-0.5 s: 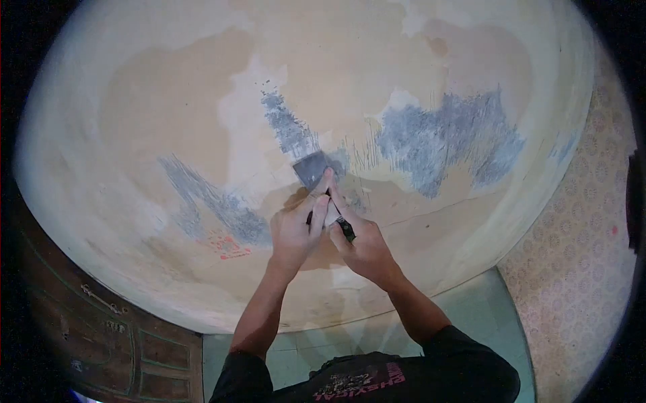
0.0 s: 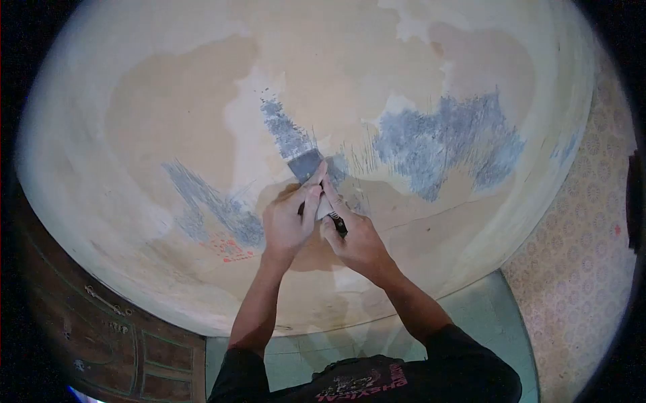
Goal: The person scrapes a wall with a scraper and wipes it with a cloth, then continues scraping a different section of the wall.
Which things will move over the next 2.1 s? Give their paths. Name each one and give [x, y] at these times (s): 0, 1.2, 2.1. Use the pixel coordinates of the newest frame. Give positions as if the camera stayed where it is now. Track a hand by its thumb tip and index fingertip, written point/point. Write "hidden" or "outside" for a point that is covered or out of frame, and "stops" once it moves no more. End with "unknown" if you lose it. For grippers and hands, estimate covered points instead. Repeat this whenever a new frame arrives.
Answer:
metal scraper with black handle: [316, 183] [309, 157] [308, 170]
left hand: [316, 188]/[321, 173] [313, 173]/[312, 155] [312, 178]/[309, 172]
right hand: [327, 223]/[329, 178] [327, 207]/[325, 160] [323, 215]/[327, 162]

